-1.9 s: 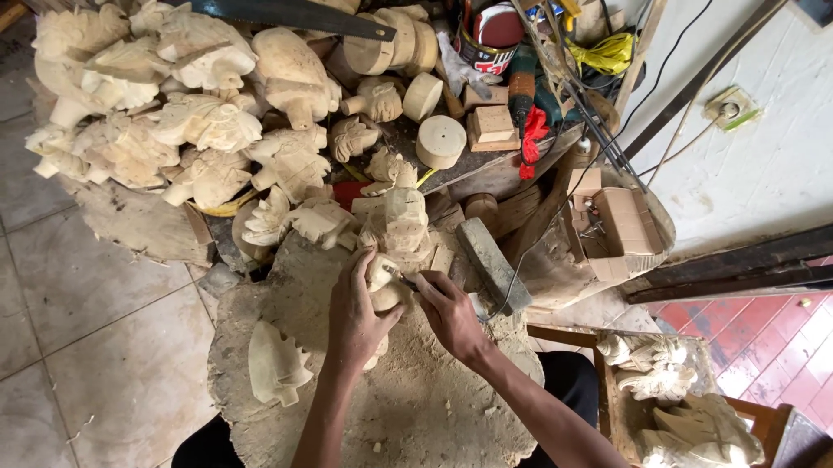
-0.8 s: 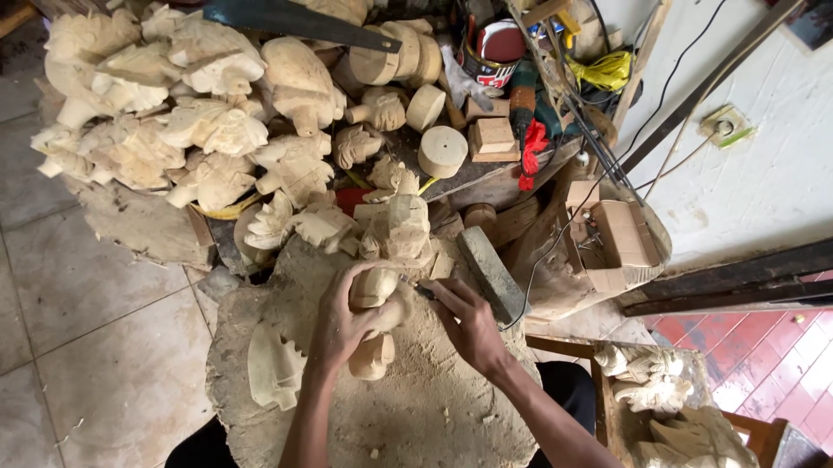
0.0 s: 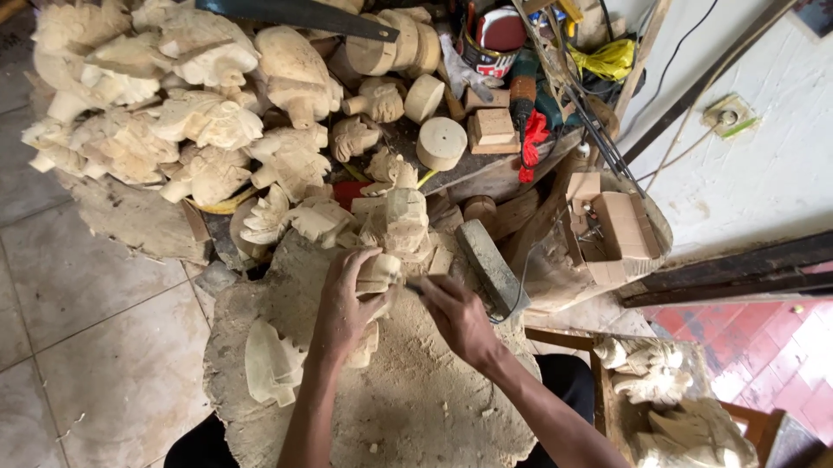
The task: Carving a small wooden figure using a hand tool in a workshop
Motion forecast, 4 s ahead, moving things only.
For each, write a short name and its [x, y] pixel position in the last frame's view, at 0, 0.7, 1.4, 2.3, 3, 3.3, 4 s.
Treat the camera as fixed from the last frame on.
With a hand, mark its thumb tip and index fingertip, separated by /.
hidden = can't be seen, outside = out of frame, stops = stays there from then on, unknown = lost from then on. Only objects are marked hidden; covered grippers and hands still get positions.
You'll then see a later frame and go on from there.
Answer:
right hand: [420, 298]/[413, 283] [423, 296]/[416, 284] [422, 297]/[417, 286] [425, 292]/[415, 282] [436, 295]/[425, 288] [437, 299]/[424, 290] [433, 308]/[424, 292]

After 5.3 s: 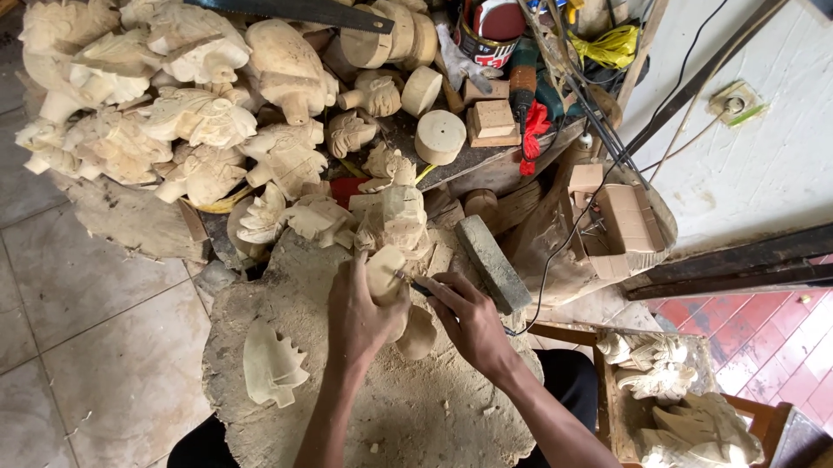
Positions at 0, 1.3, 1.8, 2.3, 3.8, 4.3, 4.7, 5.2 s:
left hand: [405, 291]/[371, 251] [425, 314]/[369, 265] [422, 315]/[366, 265] [427, 315]/[365, 266] [417, 316]/[354, 268] [424, 315]/[358, 269] [427, 314]/[360, 267] [422, 308]/[359, 268]

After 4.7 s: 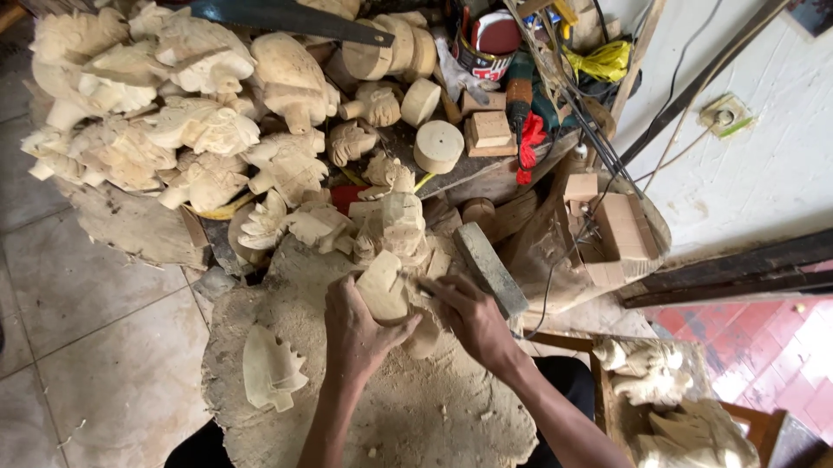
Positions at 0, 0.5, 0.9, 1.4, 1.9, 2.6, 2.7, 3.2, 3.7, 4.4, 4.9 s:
small corded carving tool: [423, 287] [421, 291] [419, 298] [413, 294] [456, 252] [466, 276] [445, 292] [429, 283] [426, 288] [416, 295] [417, 302]
left hand: [426, 318]/[361, 272] [421, 312]/[360, 273] [426, 316]/[364, 271] [431, 320]/[364, 272] [424, 292]/[347, 255] [423, 310]/[362, 268] [423, 310]/[361, 270] [420, 311]/[361, 272] [413, 305]/[354, 269] [412, 312]/[353, 271] [413, 314]/[354, 272]
right hand: [438, 301]/[419, 285] [436, 305]/[421, 288] [432, 309]/[418, 296] [426, 305]/[410, 291] [458, 261]/[448, 255] [467, 286]/[456, 267] [450, 301]/[435, 289] [438, 295]/[427, 280] [432, 298]/[420, 287] [427, 307]/[414, 292] [428, 314]/[414, 305]

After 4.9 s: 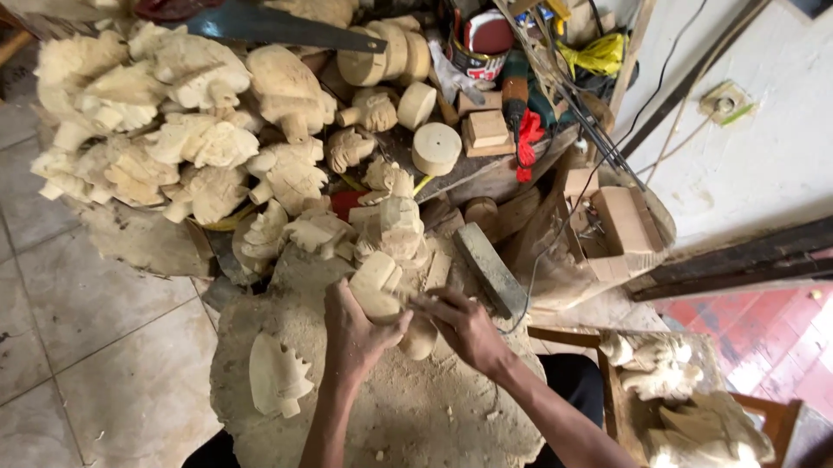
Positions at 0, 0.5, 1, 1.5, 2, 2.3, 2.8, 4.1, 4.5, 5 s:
pale wooden figure: [384, 296] [384, 298] [387, 299] [402, 305] stops
small corded carving tool: [416, 306] [424, 286] [424, 288] [424, 276] [418, 273] [418, 275] [422, 277] [418, 297] [428, 277] [423, 290]
left hand: [413, 317]/[353, 278] [410, 319]/[352, 278] [411, 320]/[355, 278] [432, 325]/[376, 281] [434, 329]/[377, 282] [434, 330]/[381, 283] [435, 326]/[378, 281] [431, 325]/[374, 281] [432, 323]/[375, 275] [440, 328]/[380, 275]
right hand: [428, 317]/[414, 309] [435, 299]/[424, 287] [436, 297]/[419, 283] [441, 282]/[419, 266] [440, 283]/[421, 266] [441, 282]/[417, 263] [446, 283]/[420, 265] [437, 307]/[416, 289] [446, 283]/[427, 266] [434, 303]/[422, 280]

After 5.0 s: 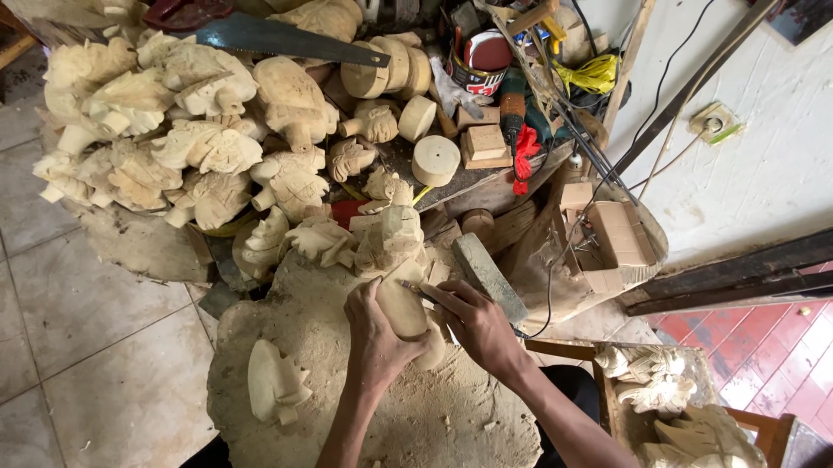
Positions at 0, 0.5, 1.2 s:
left hand: [440, 333]/[381, 280] [411, 340]/[379, 274] [419, 335]/[376, 272]

